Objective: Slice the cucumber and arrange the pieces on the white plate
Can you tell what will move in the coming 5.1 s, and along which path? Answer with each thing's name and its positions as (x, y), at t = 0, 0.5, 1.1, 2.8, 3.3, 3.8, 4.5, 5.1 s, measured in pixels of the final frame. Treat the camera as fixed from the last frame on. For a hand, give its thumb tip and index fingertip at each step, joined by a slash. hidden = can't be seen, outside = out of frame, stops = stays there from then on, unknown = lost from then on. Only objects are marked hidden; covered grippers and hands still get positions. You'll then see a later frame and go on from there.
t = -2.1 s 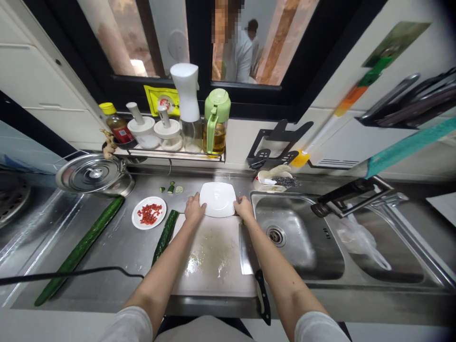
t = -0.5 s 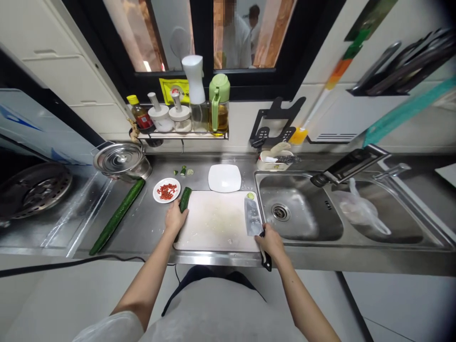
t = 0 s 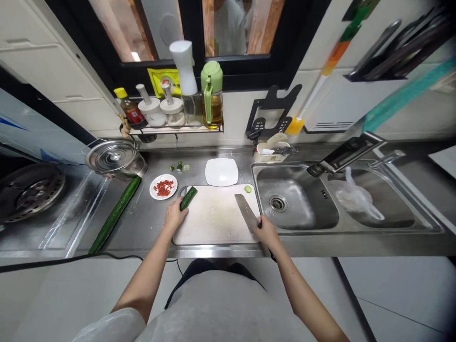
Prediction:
cucumber with a cut end: (182, 206) (199, 218) (201, 221) (204, 218) stops
black-handled cleaver: (252, 219) (250, 217) (246, 216) hidden (226, 217) (226, 217) (229, 219) (228, 220)
left hand: (187, 208)/(185, 197) (203, 222)/(207, 209) (214, 213)/(214, 211) (218, 214)/(221, 208) stops

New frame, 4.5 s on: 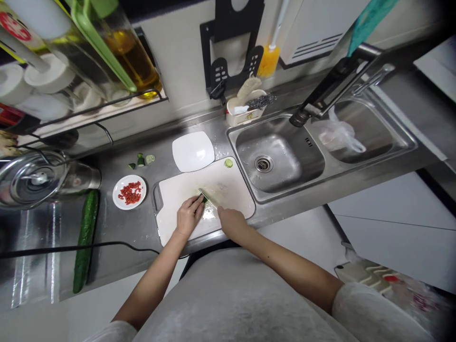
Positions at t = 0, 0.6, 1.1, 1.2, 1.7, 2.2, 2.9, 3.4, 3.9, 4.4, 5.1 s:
black-handled cleaver: (215, 204) (216, 204) (221, 202) (225, 200) (228, 203) (227, 206) (229, 198) (229, 194) (216, 202) (214, 204) (211, 203)
thin cucumber slice: hidden hidden hidden hidden (205, 199) (195, 194) (175, 184) stops
left hand: (202, 205)/(204, 197) (203, 205)/(204, 197) (200, 202)/(196, 193) (194, 198)/(191, 191) (207, 204)/(204, 194) (196, 195)/(194, 189) (172, 186)/(171, 181) (191, 197)/(193, 191) (200, 206)/(204, 198) stops
right hand: (225, 217)/(221, 215) (226, 218)/(221, 214) (232, 210)/(229, 208) (234, 207)/(231, 201) (238, 206)/(234, 196) (237, 209)/(232, 198) (242, 203)/(238, 197) (234, 202)/(236, 204) (222, 215)/(223, 212) (223, 218)/(220, 214) (221, 217)/(217, 214)

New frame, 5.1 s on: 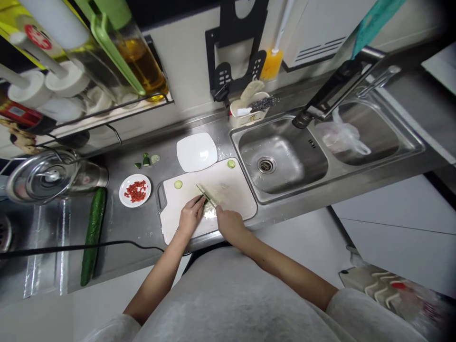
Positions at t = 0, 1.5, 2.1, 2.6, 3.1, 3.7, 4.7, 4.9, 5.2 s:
black-handled cleaver: (213, 202) hidden (219, 206) (218, 206) (219, 203) (231, 201) (236, 199) stops
thin cucumber slice: hidden hidden hidden hidden hidden (206, 200) (183, 186) stops
left hand: (202, 205)/(206, 198) (202, 204)/(206, 196) (202, 204)/(206, 196) (201, 204)/(206, 196) (202, 204)/(203, 195) (209, 203)/(207, 197) (179, 186)/(180, 185) stops

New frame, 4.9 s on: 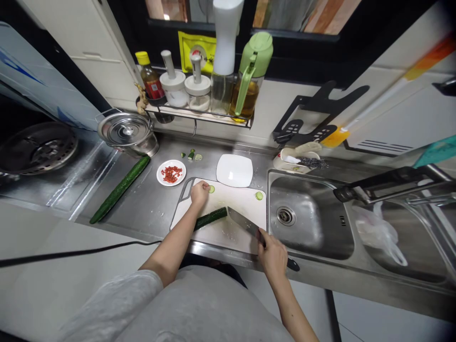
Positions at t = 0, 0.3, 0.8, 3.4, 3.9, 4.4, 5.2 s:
black-handled cleaver: (252, 228) (252, 228) (244, 222) (234, 223) (234, 225) (232, 224) (245, 226)
left hand: (208, 187)/(209, 187) (208, 186)/(210, 187) (218, 212)/(221, 208) (221, 214)/(224, 212) unknown
right hand: (262, 239)/(260, 230) (261, 239)/(259, 230) (248, 234)/(246, 235) (238, 244)/(232, 238) (237, 244)/(231, 237) (236, 243)/(230, 237) (251, 240)/(252, 228)

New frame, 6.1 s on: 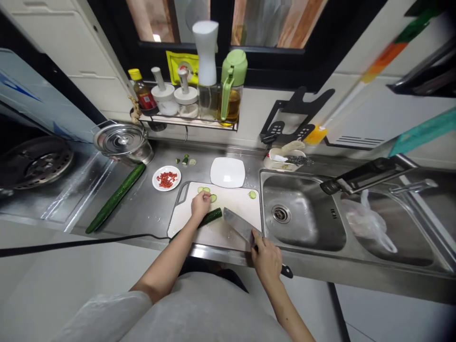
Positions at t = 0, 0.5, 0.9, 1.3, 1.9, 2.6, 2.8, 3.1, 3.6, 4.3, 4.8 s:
black-handled cleaver: (246, 231) (247, 230) (248, 228) (240, 220) (229, 222) (227, 221) (226, 220) (225, 218) (225, 218) (227, 221) (227, 222)
left hand: (210, 198)/(210, 197) (206, 191)/(207, 189) (208, 190)/(208, 190) (218, 216)/(221, 211) stops
right hand: (256, 245)/(254, 231) (254, 243)/(254, 230) (254, 236)/(253, 231) (243, 230)/(241, 232) (234, 236)/(230, 235) (231, 238)/(228, 232) (230, 236)/(227, 231) (229, 233)/(226, 231) (229, 234)/(225, 231) (231, 237)/(226, 234) (232, 237)/(226, 234)

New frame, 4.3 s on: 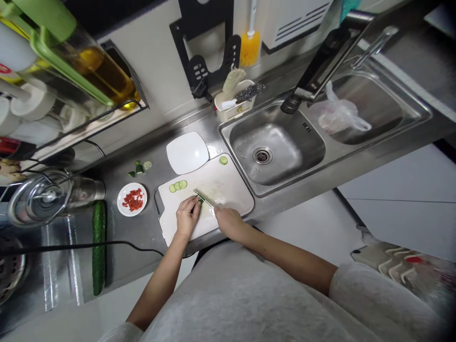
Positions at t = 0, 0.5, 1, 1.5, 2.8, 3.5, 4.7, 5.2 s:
black-handled cleaver: (211, 202) (212, 203) (213, 204) (222, 200) (232, 201) (233, 196) (216, 208) (215, 207)
thin cucumber slice: hidden hidden hidden (205, 191) (185, 182) stops
left hand: (198, 203)/(200, 199) (198, 203)/(200, 199) (199, 203)/(199, 198) (195, 196)/(192, 189) (181, 185)/(182, 183) (184, 196)/(185, 192) (196, 205)/(200, 197) (195, 205)/(199, 197)
right hand: (221, 216)/(217, 214) (222, 215)/(217, 213) (222, 214)/(219, 212) (231, 212)/(228, 199) (240, 210)/(239, 200) (238, 205)/(240, 203) (223, 217)/(223, 214) (223, 218)/(223, 216)

